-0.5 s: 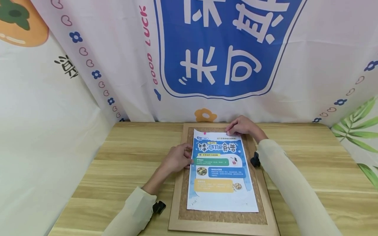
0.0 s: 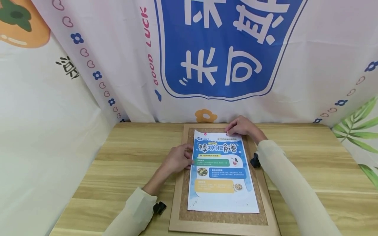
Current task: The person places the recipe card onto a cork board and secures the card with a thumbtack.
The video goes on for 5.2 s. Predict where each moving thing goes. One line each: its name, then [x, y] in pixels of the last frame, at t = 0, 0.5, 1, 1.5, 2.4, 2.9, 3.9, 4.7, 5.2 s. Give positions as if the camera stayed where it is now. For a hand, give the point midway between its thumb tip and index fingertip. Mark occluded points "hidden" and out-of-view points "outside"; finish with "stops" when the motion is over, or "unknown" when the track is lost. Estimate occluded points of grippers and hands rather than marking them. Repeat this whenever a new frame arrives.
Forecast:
right hand: [221, 133] [220, 134] [224, 139] [227, 143] [234, 154] [240, 160] [249, 167] [264, 171] [272, 171]

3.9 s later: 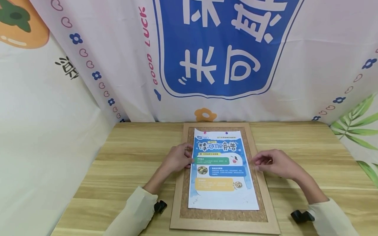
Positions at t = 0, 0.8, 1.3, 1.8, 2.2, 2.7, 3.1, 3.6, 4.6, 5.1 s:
pink thumbtack: hidden hidden hidden hidden hidden hidden hidden [280, 174] [264, 171] [257, 171]
right hand: [249, 165] [263, 168] [271, 168] [275, 168] [275, 170] [275, 172] [274, 175] [270, 172] [255, 170] [248, 171]

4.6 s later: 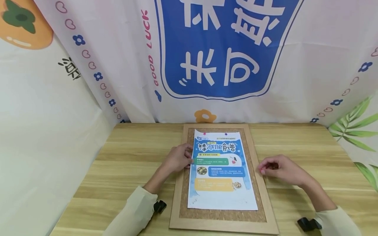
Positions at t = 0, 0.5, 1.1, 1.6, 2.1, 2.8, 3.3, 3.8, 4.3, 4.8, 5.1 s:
pink thumbtack: [263, 172] [256, 171] [246, 172] [238, 174] [229, 181] [215, 191] [207, 197] [200, 200] stops
right hand: [254, 171] [247, 171] [238, 172] [230, 175] [221, 181] [207, 191] [199, 196] [194, 200] [192, 202] [192, 200] [193, 199]

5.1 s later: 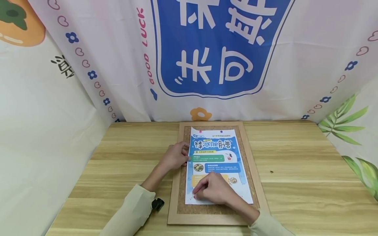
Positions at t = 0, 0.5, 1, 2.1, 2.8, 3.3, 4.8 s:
right hand: [190, 195] [190, 194] [190, 194] [200, 194] [219, 187] [232, 179] [263, 170]

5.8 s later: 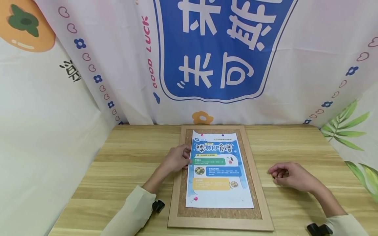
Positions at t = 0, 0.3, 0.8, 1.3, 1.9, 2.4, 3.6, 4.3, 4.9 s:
black thumbtack: [273, 177] [273, 177] [273, 177] [273, 177] [275, 180] [271, 180] [258, 180] [249, 181] [243, 189]
right hand: [266, 177] [266, 178] [265, 179] [268, 178] [267, 180] [265, 180] [252, 180] [244, 181] [237, 189]

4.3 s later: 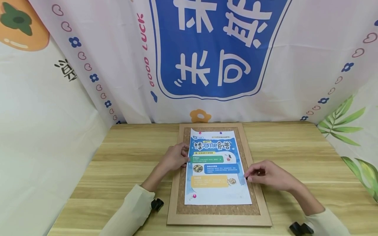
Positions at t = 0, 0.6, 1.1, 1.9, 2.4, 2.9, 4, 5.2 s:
black thumbtack: [247, 178] [240, 186] [240, 191] [236, 195] [237, 194] stops
right hand: [242, 178] [235, 186] [234, 190] [230, 195] [231, 194] [232, 194] [234, 194] [234, 191]

